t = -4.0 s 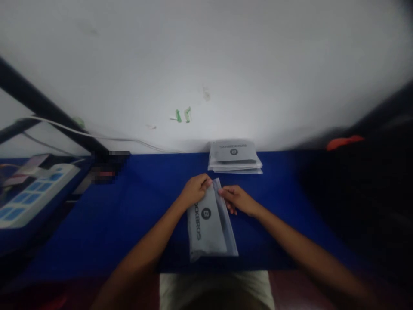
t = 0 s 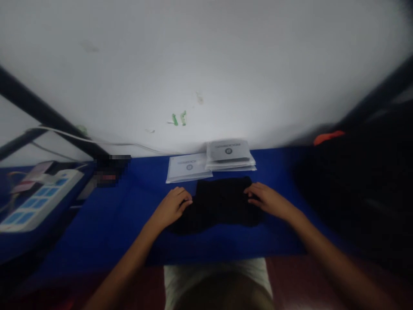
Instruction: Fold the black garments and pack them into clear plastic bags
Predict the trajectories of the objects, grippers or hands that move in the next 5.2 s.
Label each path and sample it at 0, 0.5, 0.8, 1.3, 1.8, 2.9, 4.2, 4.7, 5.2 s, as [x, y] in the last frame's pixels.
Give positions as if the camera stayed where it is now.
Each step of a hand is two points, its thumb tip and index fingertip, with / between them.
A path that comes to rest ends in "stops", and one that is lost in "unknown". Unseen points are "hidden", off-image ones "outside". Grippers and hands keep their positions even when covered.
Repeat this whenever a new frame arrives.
clear ROCKBROS plastic bag: [229, 152] [229, 152] [229, 152] [229, 187] [230, 248] [210, 233] [186, 161] [188, 165] [188, 165]
black fabric garment: [218, 205] [222, 216] [191, 233] stops
black fabric garment: hidden hidden hidden hidden hidden hidden [233, 211] [229, 204] [238, 204]
left hand: [193, 201]/[191, 203] [208, 235]/[211, 221] [221, 223]/[222, 198] [206, 184]/[208, 181] [219, 201]/[215, 209] [198, 196]/[199, 200] [167, 158]/[167, 156] [221, 192]/[222, 184] [248, 215]/[240, 188]
right hand: [248, 200]/[244, 195] [250, 190]/[246, 191] [237, 160]/[235, 163] unknown

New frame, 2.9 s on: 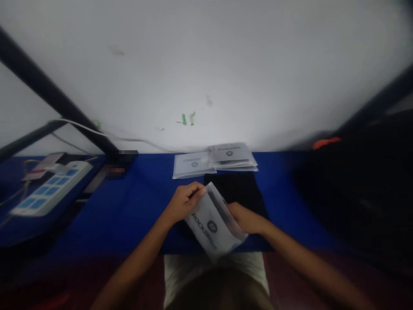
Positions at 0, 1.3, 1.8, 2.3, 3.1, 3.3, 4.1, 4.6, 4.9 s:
clear ROCKBROS plastic bag: [214, 224] [191, 159] [193, 163] stops
black fabric garment: hidden [235, 207] [231, 201] [240, 202] [217, 211] [224, 212] [225, 204] [225, 212] [226, 213]
left hand: [204, 189]/[205, 194] [173, 155]/[173, 154] [225, 188]/[226, 181] [250, 210]/[242, 185] [177, 197]/[177, 194] [206, 210]/[209, 196] [209, 178]/[208, 176] [205, 217]/[204, 213] [218, 218]/[218, 212]
right hand: [220, 229]/[216, 229] [242, 203]/[239, 195] [241, 198]/[239, 191] [256, 194]/[251, 190] [260, 203]/[257, 191] [260, 213]/[253, 192] [252, 175]/[251, 170] [259, 202]/[255, 197] [245, 189]/[241, 187]

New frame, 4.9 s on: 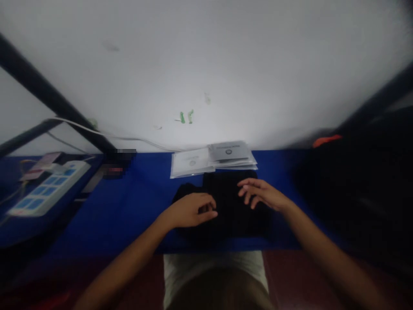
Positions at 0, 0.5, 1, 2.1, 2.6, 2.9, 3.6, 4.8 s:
clear ROCKBROS plastic bag: [230, 152] [229, 150] [243, 180] [209, 192] [220, 201] [220, 201] [221, 201] [195, 159]
black fabric garment: [225, 213] [202, 207] stops
left hand: [217, 217]/[217, 212] [222, 199]/[225, 183] [207, 168]/[210, 169] [197, 166]/[195, 172] [209, 173]/[209, 180] [208, 172]/[208, 178] [205, 167]/[209, 177] [185, 154]/[178, 149]
right hand: [244, 187]/[240, 186] [241, 160]/[241, 162] [255, 160]/[250, 162] [233, 190]/[236, 195] [228, 184]/[224, 184] [233, 192]/[230, 185] [230, 205]/[230, 206] [239, 182]/[233, 176]

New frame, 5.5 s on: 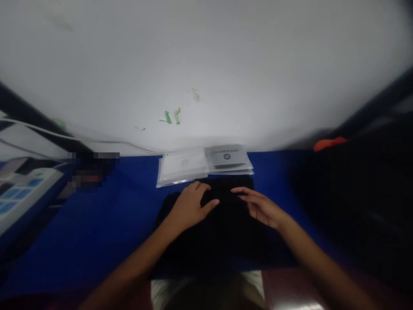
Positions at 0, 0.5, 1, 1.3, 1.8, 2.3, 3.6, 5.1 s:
clear ROCKBROS plastic bag: [228, 157] [228, 157] [228, 157] [228, 157] [228, 157] [228, 157] [248, 170] [210, 236]
black fabric garment: [225, 211] [227, 216] [215, 226] [220, 228] [217, 222] [218, 225] [175, 263] [175, 263]
left hand: [218, 202]/[212, 192] [208, 200]/[214, 195] [172, 224]/[176, 205] [197, 214]/[203, 213] [197, 181]/[197, 184] [192, 208]/[191, 207] [206, 204]/[205, 191] [195, 194]/[191, 204]
right hand: [242, 198]/[234, 190] [237, 217]/[234, 195] [254, 226]/[248, 199] [253, 225]/[244, 213] [246, 184]/[246, 187] [242, 208]/[238, 202] [271, 160]/[270, 165] [225, 219]/[218, 219]

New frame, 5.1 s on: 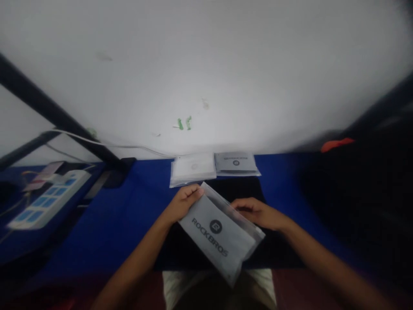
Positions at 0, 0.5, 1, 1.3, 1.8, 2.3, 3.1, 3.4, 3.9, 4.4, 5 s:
clear ROCKBROS plastic bag: [221, 231] [230, 233] [238, 216] [243, 206] [234, 199] [200, 164] [194, 165] stops
black fabric garment: hidden hidden hidden hidden hidden [237, 211] [237, 214] [245, 211] [217, 220] [228, 221] [225, 217]
left hand: [206, 191]/[203, 201] [147, 167]/[132, 161] [193, 184]/[192, 186] [219, 203]/[223, 205] [224, 207]/[224, 198] [179, 161]/[179, 160] [219, 202]/[219, 196] [247, 216]/[245, 193] [164, 208]/[167, 194] [210, 208]/[214, 210] [209, 179]/[206, 181]
right hand: [234, 215]/[228, 216] [236, 221]/[237, 216] [243, 212]/[243, 206] [249, 204]/[253, 200] [240, 203]/[236, 198] [248, 209]/[245, 199] [258, 197]/[252, 196] [253, 203]/[247, 196] [263, 213]/[258, 201] [263, 221]/[256, 211] [254, 179]/[252, 176]

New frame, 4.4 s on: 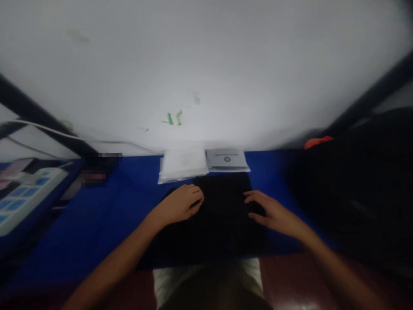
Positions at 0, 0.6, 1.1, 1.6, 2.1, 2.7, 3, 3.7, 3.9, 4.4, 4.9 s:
clear ROCKBROS plastic bag: [227, 160] [227, 160] [227, 160] [227, 160] [233, 155] [226, 214] [226, 219] [201, 198] [201, 198] [216, 207] [218, 175]
left hand: [200, 204]/[204, 206] [200, 176]/[197, 178] [192, 216]/[190, 215] [218, 223]/[219, 196] [219, 225]/[219, 190] [205, 182]/[206, 190] [213, 193]/[212, 200] [186, 176]/[183, 183] [185, 176]/[183, 182] [204, 185]/[202, 193] [205, 190]/[210, 188]
right hand: [251, 214]/[245, 205] [244, 174]/[241, 172] [250, 210]/[247, 202] [226, 170]/[225, 172] [242, 159]/[243, 160] [223, 190]/[221, 193] [217, 183]/[220, 191] [234, 202]/[240, 208] [230, 192]/[223, 190] [225, 211]/[220, 209] [227, 181]/[224, 179]

